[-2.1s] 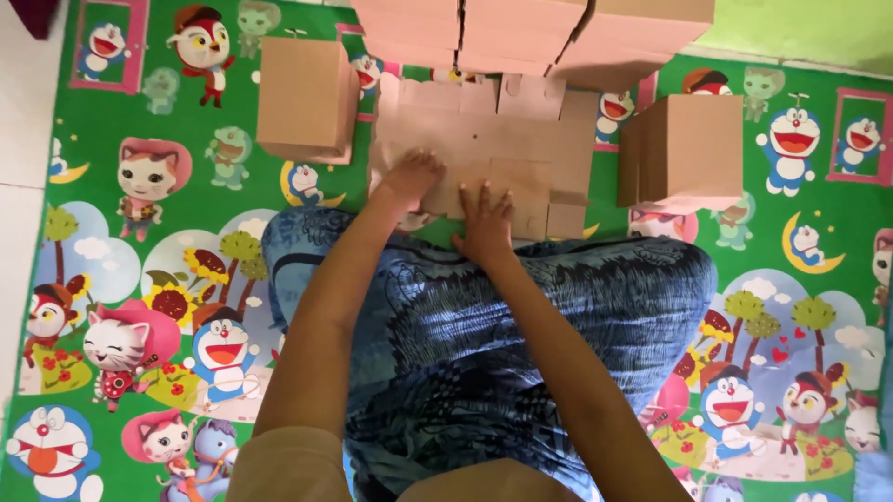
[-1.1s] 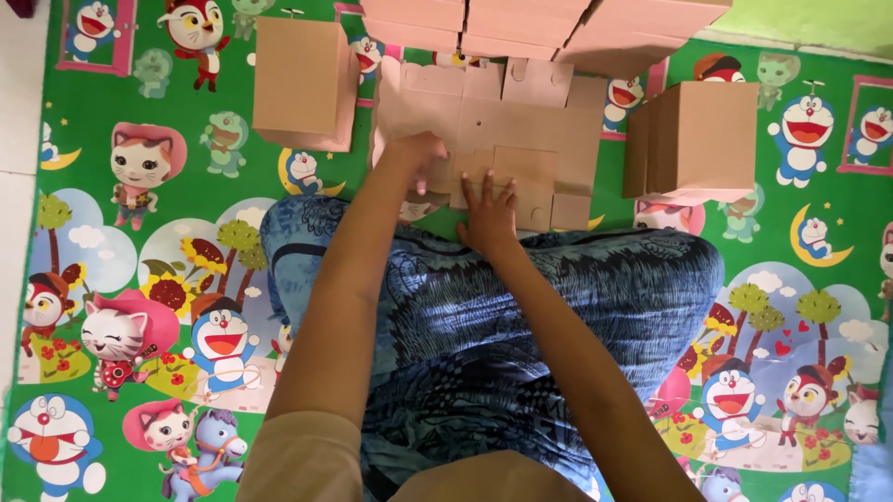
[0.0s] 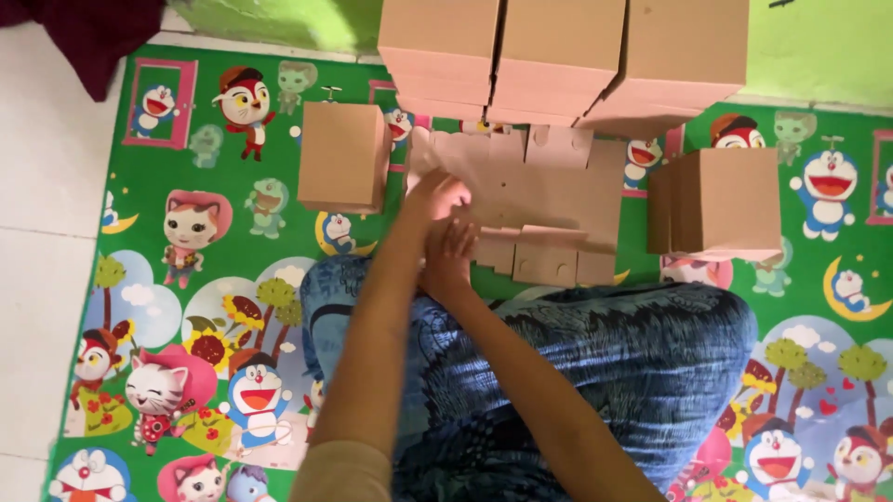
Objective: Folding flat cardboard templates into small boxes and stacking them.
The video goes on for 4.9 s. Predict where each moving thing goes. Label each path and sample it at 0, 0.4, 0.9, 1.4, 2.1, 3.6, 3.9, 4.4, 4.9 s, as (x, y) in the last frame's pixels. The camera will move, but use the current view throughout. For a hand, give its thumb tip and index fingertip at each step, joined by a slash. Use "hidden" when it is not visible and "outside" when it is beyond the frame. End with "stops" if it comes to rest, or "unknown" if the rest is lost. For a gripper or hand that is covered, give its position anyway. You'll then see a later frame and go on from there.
brown cardboard box template: (509, 202) (510, 214) (507, 215) (512, 208) (513, 196) (499, 187) (504, 187) (499, 181) (498, 178)
left hand: (468, 197)/(465, 198) (404, 258)/(421, 218) (406, 239)/(413, 230) (432, 203)/(435, 210) (422, 200)/(427, 203) (389, 210)/(386, 205) (391, 213)/(390, 208) (389, 211)/(388, 205) (423, 221)/(421, 184)
right hand: (422, 273)/(432, 229) (427, 282)/(424, 236) (433, 283)/(425, 244) (440, 285)/(431, 246) (437, 257)/(423, 233) (435, 243)/(405, 216) (429, 268)/(418, 241) unknown

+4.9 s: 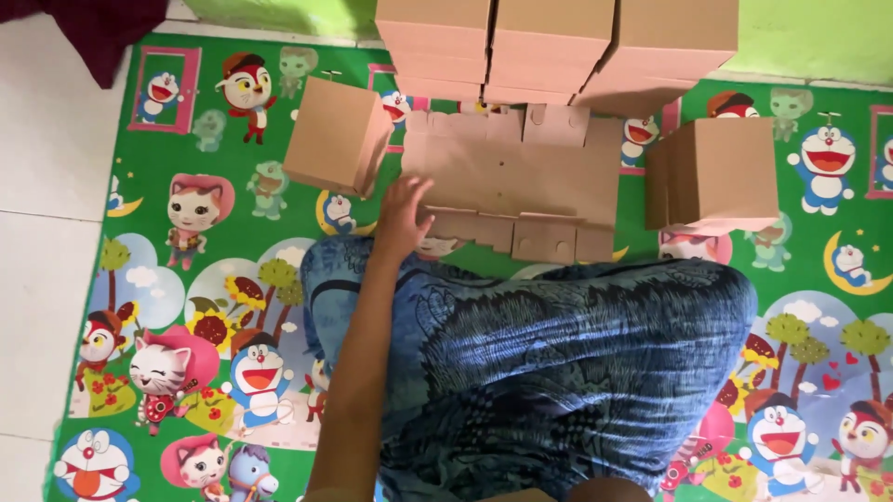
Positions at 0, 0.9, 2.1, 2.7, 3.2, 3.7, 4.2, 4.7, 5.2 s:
brown cardboard box template: (505, 179) (505, 187) (500, 204) (506, 200) (504, 200) (509, 210) (506, 211) (507, 218) (515, 221)
left hand: (432, 223)/(430, 186) (457, 230)/(460, 214) (524, 232)/(539, 211) (525, 237)/(541, 207) (528, 235)/(537, 207) (499, 177)/(496, 140) (499, 219)/(502, 184) (481, 218)/(478, 194) (479, 216)/(469, 180)

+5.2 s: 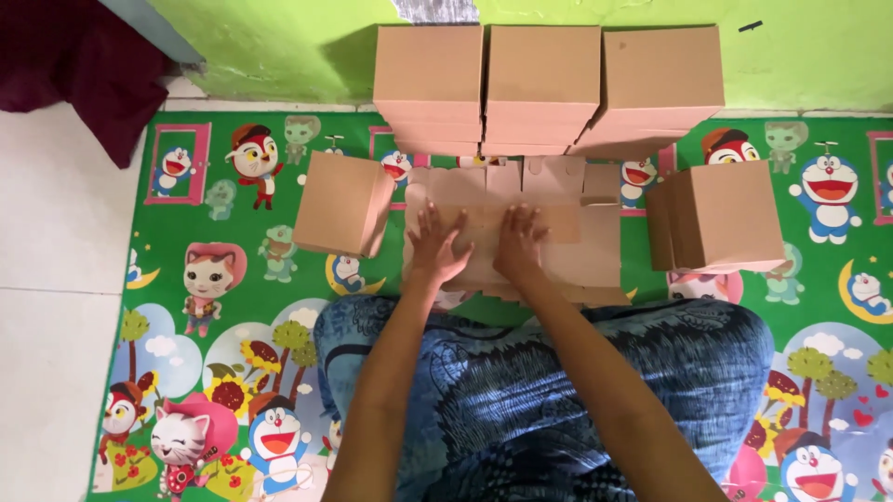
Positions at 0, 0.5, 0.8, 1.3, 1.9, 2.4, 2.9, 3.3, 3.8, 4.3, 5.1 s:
brown cardboard box template: (509, 248) (507, 240) (516, 239) (514, 246) (513, 246) (511, 248) (505, 242) (498, 239) (594, 276) (550, 294) (531, 291)
left hand: (473, 247)/(461, 211) (465, 217)/(460, 179) (432, 163)/(434, 163) (439, 250)/(430, 216) (449, 243)/(426, 203) (454, 234)/(419, 199) (502, 234)/(491, 193) (617, 293)/(632, 269) (581, 292)/(560, 267) (576, 341)/(574, 324) (583, 354)/(556, 325)
right hand: (504, 259)/(510, 208) (483, 270)/(471, 208) (483, 270)/(468, 207) (484, 267)/(471, 213) (481, 267)/(464, 208) (476, 261)/(462, 214) (583, 321)/(587, 307) (545, 312)/(549, 301) (664, 305)/(669, 309) (589, 335)/(592, 331) (577, 344)/(583, 337)

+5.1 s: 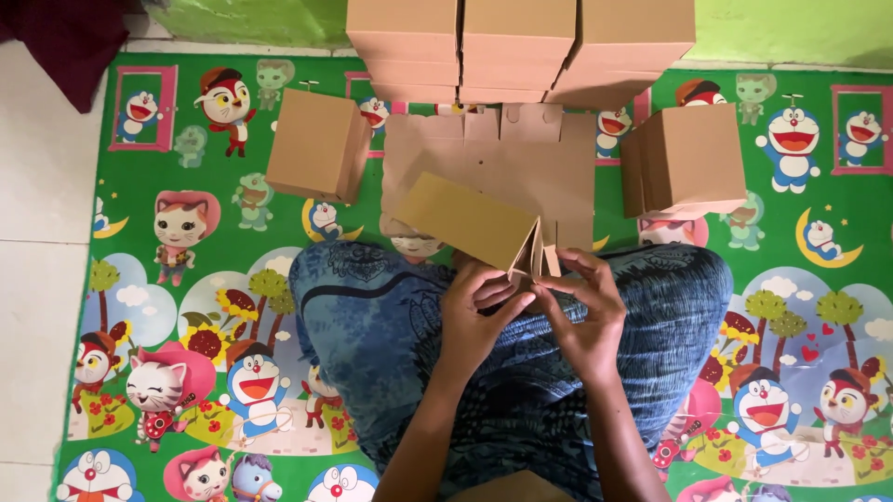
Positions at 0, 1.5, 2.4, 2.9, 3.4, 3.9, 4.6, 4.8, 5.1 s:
brown cardboard box template: (488, 237) (484, 187) (486, 189) (483, 188) (480, 185) (483, 180) (482, 190) stops
left hand: (538, 297)/(514, 272) (516, 283)/(508, 287) (519, 266)/(516, 255) (516, 270)/(515, 257) (511, 261)/(514, 252) (497, 262)/(490, 229) (434, 259)/(437, 271) (490, 250)/(483, 255) (575, 190)/(531, 162)
right hand: (532, 287)/(537, 279) (535, 261)/(538, 259) (520, 266)/(523, 264) (517, 273)/(522, 269) (523, 270)/(527, 266) (512, 270)/(527, 254) (516, 262)/(535, 247) (524, 241)/(544, 235) (529, 239)/(540, 231)

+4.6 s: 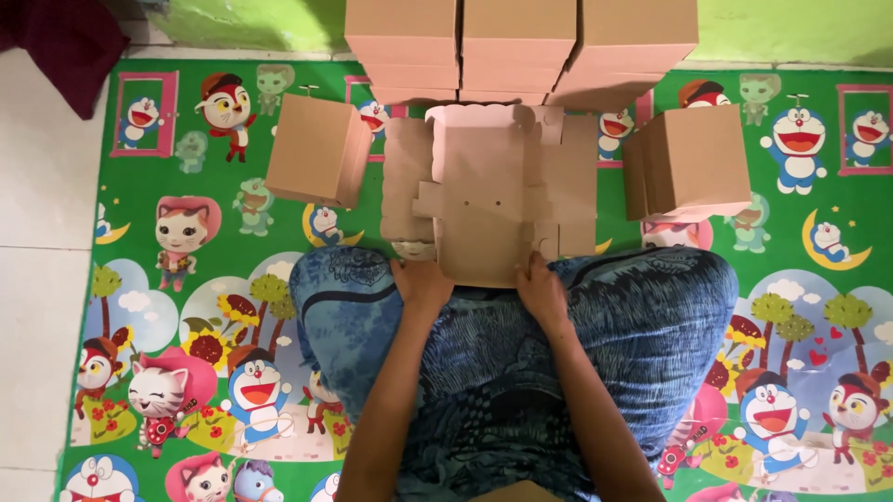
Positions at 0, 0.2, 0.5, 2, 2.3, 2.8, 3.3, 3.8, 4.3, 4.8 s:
brown cardboard box template: (481, 197) (486, 198) (484, 196) (492, 225) stops
left hand: (435, 267)/(437, 278) (490, 258)/(482, 263) (575, 196)/(530, 168) (539, 256)/(531, 239) (535, 255)/(526, 238) (538, 258)/(532, 240) (526, 284)/(524, 291) (521, 291)/(525, 300) (519, 291)/(526, 301) (518, 297)/(523, 308)
right hand: (517, 269)/(535, 253) (524, 247)/(544, 241) (529, 246)/(540, 237) (539, 248)/(541, 248) (543, 249)/(540, 248) (537, 252)/(539, 248) (529, 238)/(533, 244) (531, 246)/(541, 250) stops

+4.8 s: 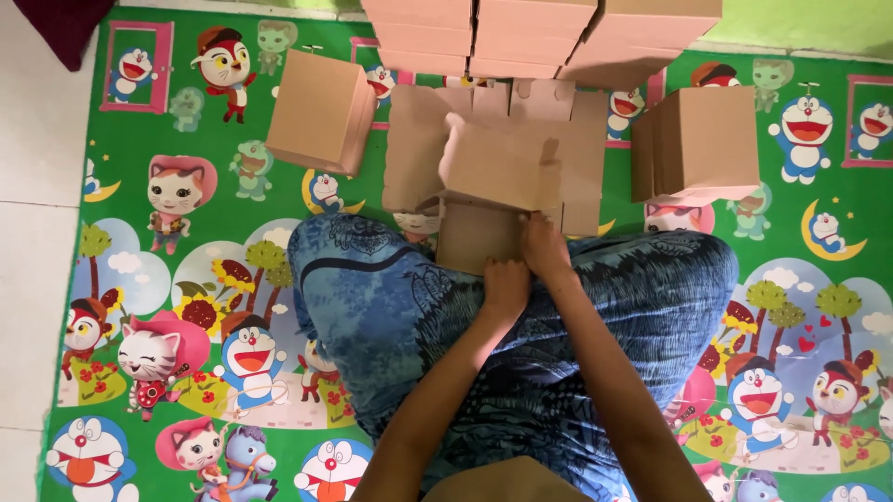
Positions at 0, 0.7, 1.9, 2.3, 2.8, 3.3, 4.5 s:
brown cardboard box template: (495, 198) (486, 191) (481, 183) (481, 183) (479, 183) (489, 184) (510, 166)
left hand: (515, 274)/(520, 285) (574, 320)/(553, 267) (498, 227)/(497, 224) (507, 219)/(508, 216) (508, 225)/(508, 211) (524, 232)/(524, 219) (458, 214)/(409, 192)
right hand: (526, 225)/(533, 227) (533, 152)/(534, 120) (553, 227)/(546, 230) (517, 230)/(517, 229) (508, 228)/(514, 227) (526, 222)/(536, 223) (546, 207)/(575, 191)

